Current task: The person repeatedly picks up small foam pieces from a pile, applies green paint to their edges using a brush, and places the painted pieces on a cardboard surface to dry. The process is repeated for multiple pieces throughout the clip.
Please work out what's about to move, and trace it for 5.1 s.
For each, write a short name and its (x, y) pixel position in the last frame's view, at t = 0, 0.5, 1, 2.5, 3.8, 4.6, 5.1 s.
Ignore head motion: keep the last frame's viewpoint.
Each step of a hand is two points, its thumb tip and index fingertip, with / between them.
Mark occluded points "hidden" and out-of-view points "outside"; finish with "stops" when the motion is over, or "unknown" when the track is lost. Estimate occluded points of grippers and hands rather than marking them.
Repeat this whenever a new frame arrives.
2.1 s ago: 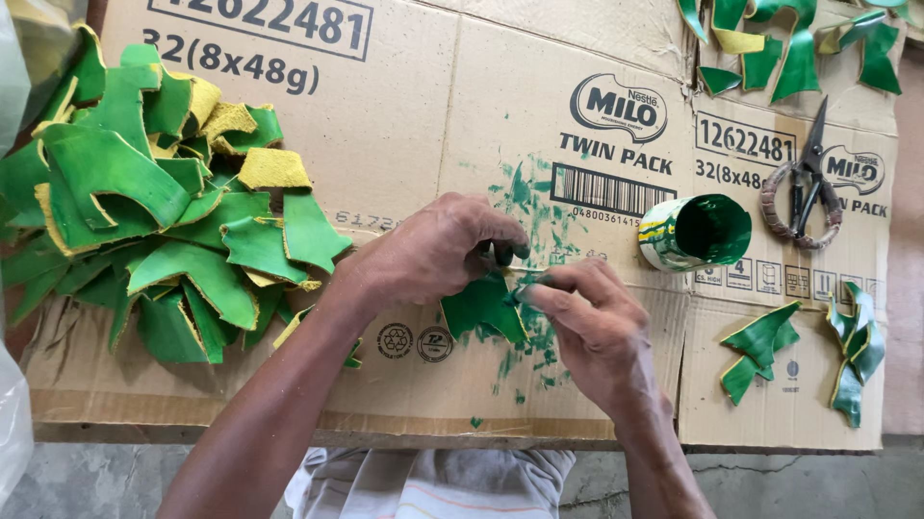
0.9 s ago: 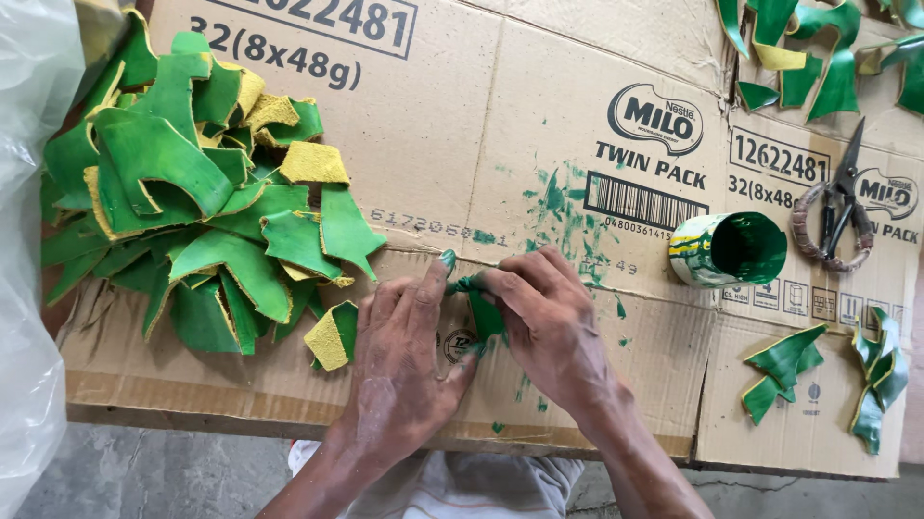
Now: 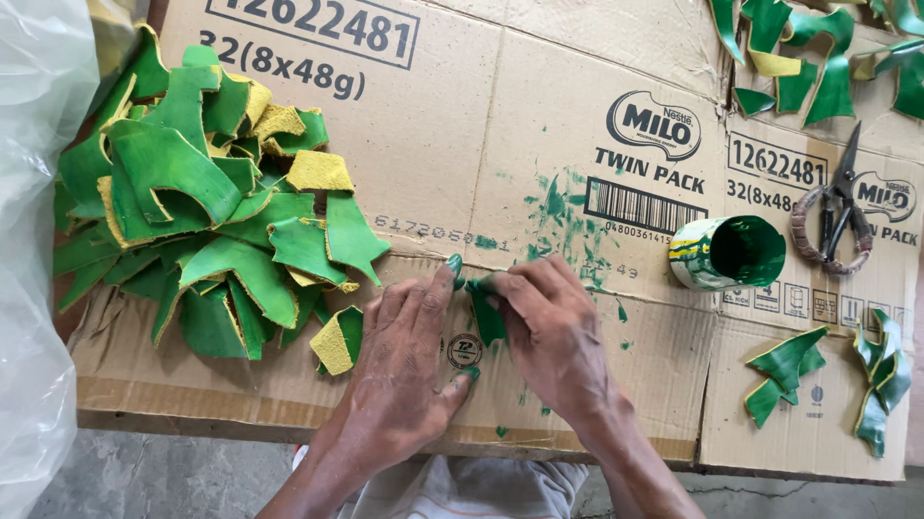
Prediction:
paint-soaked dauber wad: (479, 287) (539, 392) (510, 288) (718, 352) (705, 330) (580, 391) (536, 396)
green foam piece with pointed corners: (487, 313) (519, 313) (505, 314) (667, 148) (729, 49) (720, 45) (720, 45)
long curved green and yellow foam piece: (349, 228) (349, 228) (349, 228) (349, 228) (349, 228) (349, 228) (314, 182)
left hand: (468, 381)/(447, 264) (486, 378)/(473, 265) (491, 364)/(479, 255) (634, 187)/(661, 77) (720, 86)/outside (544, 328)/(587, 271) (370, 266)/(364, 218)
right hand: (496, 298)/(489, 280) (561, 405)/(551, 382) (530, 302)/(518, 283) (719, 352)/(756, 338) (699, 335)/(747, 322) (586, 394)/(609, 381) (544, 402)/(561, 384)

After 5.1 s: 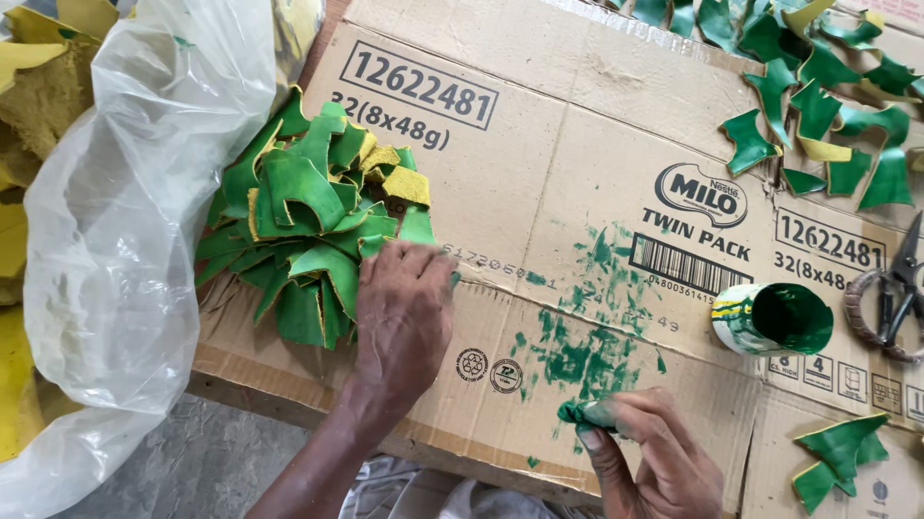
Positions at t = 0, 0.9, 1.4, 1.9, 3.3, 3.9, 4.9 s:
paint-soaked dauber wad: (576, 414) (612, 414) (668, 406) (665, 376) (855, 301) (637, 300) (625, 288)
long curved green and yellow foam piece: (416, 226) (484, 226) (589, 330) (596, 325) (619, 308) (612, 329) (605, 333)
left hand: (447, 292)/(448, 254) (516, 292)/(495, 253) (571, 365)/(584, 301) (576, 377)/(600, 288) (603, 383)/(615, 318) (605, 387)/(605, 311) (598, 381)/(597, 333)
right hand: (584, 422)/(598, 404) (619, 423)/(637, 405) (681, 417)/(701, 401) (666, 388)/(683, 374) (848, 324)/(854, 313) (633, 310)/(637, 298) (625, 302)/(628, 293)

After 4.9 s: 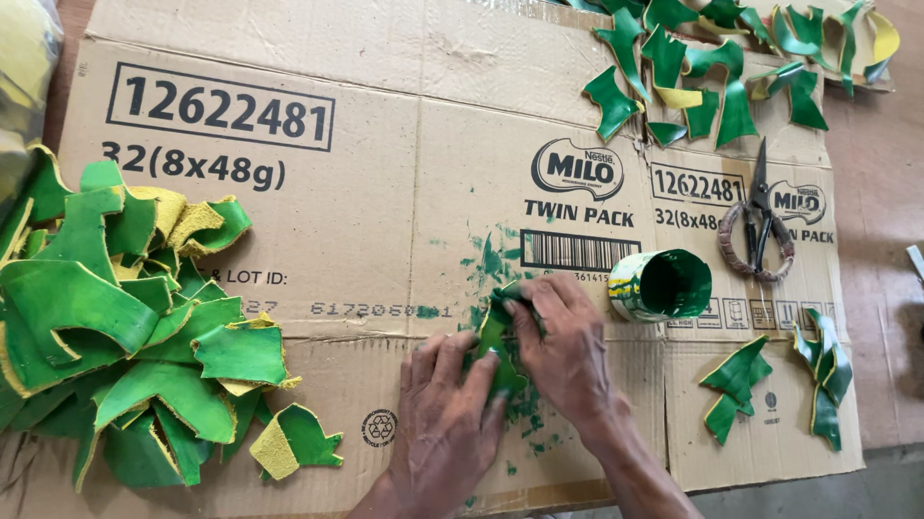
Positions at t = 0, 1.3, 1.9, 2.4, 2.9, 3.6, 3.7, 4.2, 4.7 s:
paint-soaked dauber wad: (508, 294) (501, 338) (518, 395) (513, 405) (492, 398) (521, 376) (541, 410) (527, 405) (524, 436)
long curved green and yellow foam piece: (498, 346) (509, 373) (507, 348) (502, 344) (496, 337) (496, 350) stops
left hand: (500, 403)/(489, 352) (481, 334)/(534, 303) (464, 324)/(536, 289) (465, 321)/(527, 295) (469, 328)/(524, 285) (461, 314)/(516, 280) (459, 314)/(519, 278) (476, 320)/(520, 278) (459, 315)/(522, 280)
right hand: (511, 310)/(512, 298) (511, 353)/(504, 334) (535, 406)/(519, 385) (540, 421)/(519, 399) (510, 394)/(493, 379) (538, 383)/(521, 370) (563, 413)/(547, 395) (544, 409)/(529, 397) (546, 453)/(522, 439)

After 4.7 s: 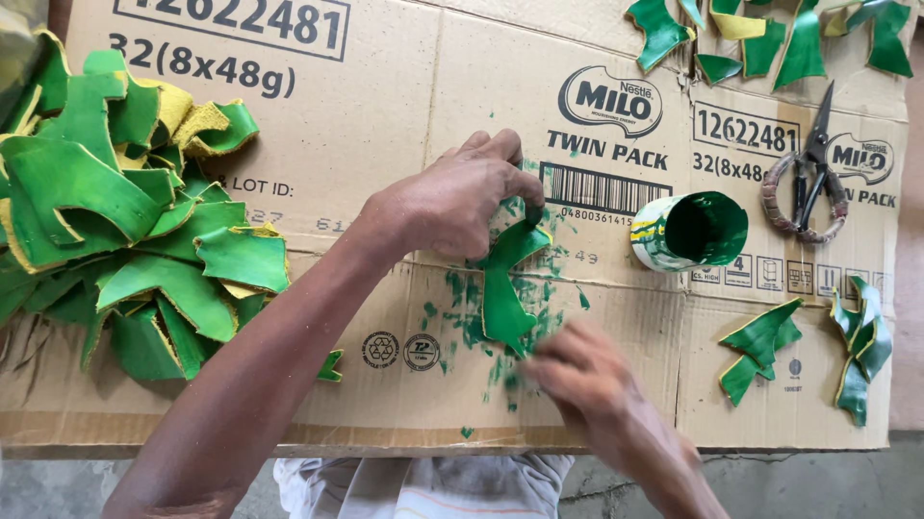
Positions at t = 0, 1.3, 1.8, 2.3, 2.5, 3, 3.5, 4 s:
paint-soaked dauber wad: (521, 369) (553, 315) (620, 287) (586, 384) (595, 393) (599, 378) (582, 281) (529, 278)
long curved green and yellow foam piece: (504, 284) (505, 283) (508, 277) (569, 282) (559, 288) (566, 291) (622, 47) outside
left hand: (465, 240)/(536, 210) (467, 239)/(536, 211) (466, 247)/(542, 211) (538, 233)/(543, 160) (504, 236)/(568, 211) (545, 279)/(569, 260) (592, 18)/(609, 11) outside
right hand: (542, 388)/(518, 371) (564, 330)/(564, 310) (631, 298)/(651, 282) (592, 395)/(616, 378) (599, 401)/(627, 387) (602, 385)/(628, 373) (586, 296)/(615, 274) (554, 293)/(556, 280)

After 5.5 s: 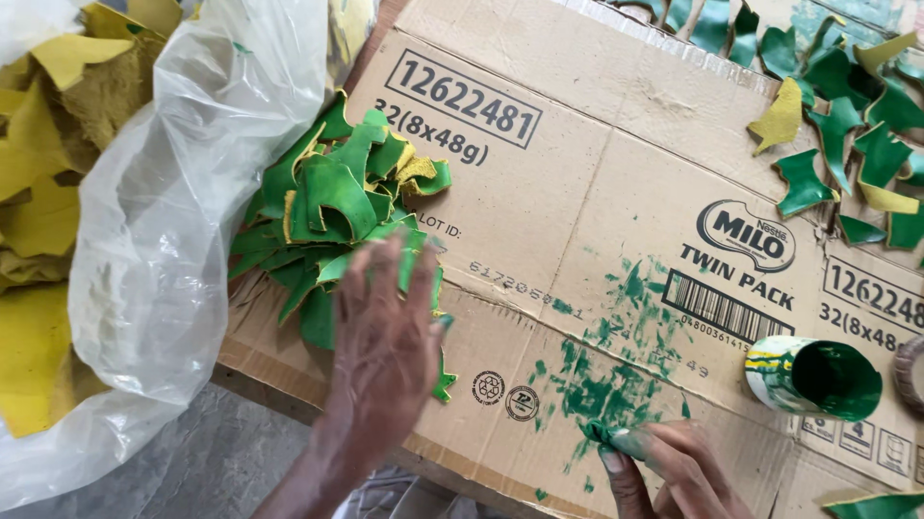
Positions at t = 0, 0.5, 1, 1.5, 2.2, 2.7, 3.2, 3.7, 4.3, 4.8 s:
paint-soaked dauber wad: (599, 432) (612, 429) (695, 447) (711, 479) (698, 474) (711, 452) (725, 448) (697, 410) (668, 335) (673, 336)
green foam piece with thin yellow strip: hidden (548, 304) (650, 342) (651, 386) (667, 392) (646, 374) (688, 406) (655, 367) (647, 360) (645, 359)
left hand: (443, 319)/(436, 252) (518, 348)/(535, 296) (583, 385)/(631, 352) (615, 392)/(641, 351) (644, 411)/(649, 396) (624, 406)/(635, 333) (647, 425)/(670, 394) (624, 390)/(637, 368) (599, 409)/(633, 380) (588, 411)/(627, 384)
right hand: (613, 446)/(628, 430) (621, 438)/(645, 424) (703, 463)/(732, 449) (722, 492)/(758, 480) (707, 482)/(736, 466) (717, 463)/(744, 449) (732, 465)/(760, 453) (698, 426)/(718, 413) (669, 347)/(680, 334) (674, 355)/(681, 348)

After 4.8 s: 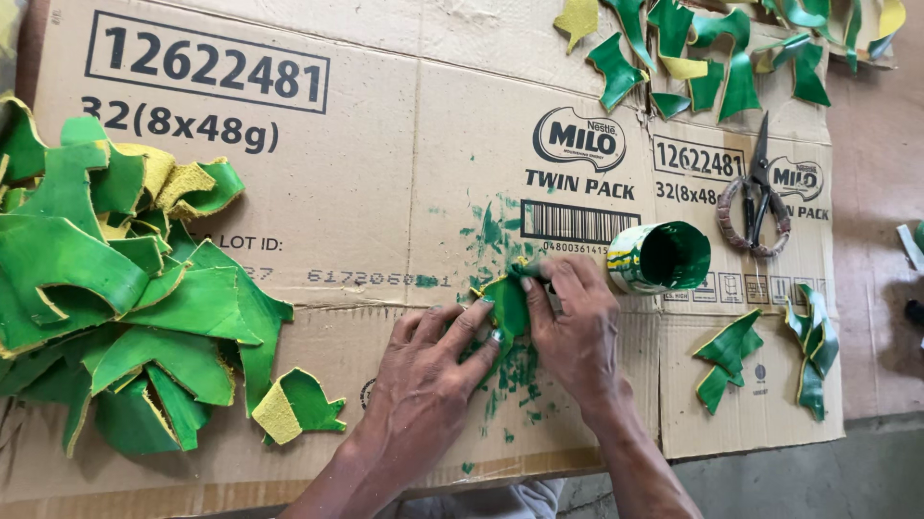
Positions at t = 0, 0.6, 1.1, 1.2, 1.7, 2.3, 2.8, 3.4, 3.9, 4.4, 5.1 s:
paint-soaked dauber wad: (525, 270) (505, 303) (509, 312) (508, 315) (542, 275) (487, 345) (491, 328) (547, 321) (554, 310) (574, 293) (561, 288)
green foam piece with thin yellow strip: (505, 306) (503, 298) (498, 342) (495, 346) (503, 329) (496, 307) (485, 288) (485, 287) (488, 252) (531, 176) (534, 151)
left hand: (465, 381)/(494, 338) (471, 377)/(490, 348) (469, 352)/(491, 297) (461, 322)/(487, 280) (479, 315)/(472, 298) (471, 305)/(462, 280) (459, 297)/(447, 277) (458, 302)/(449, 268) (445, 273)/(456, 223) (505, 173)/(524, 146) (518, 198)/(497, 124)
right hand: (530, 288)/(535, 280) (513, 313)/(510, 299) (520, 332)/(519, 314) (522, 333)/(520, 316) (550, 288)/(554, 271) (500, 357)/(504, 339) (502, 339)/(502, 323) (552, 335)/(562, 320) (559, 326)/(572, 306) (575, 305)/(589, 287) (562, 299)/(577, 285)

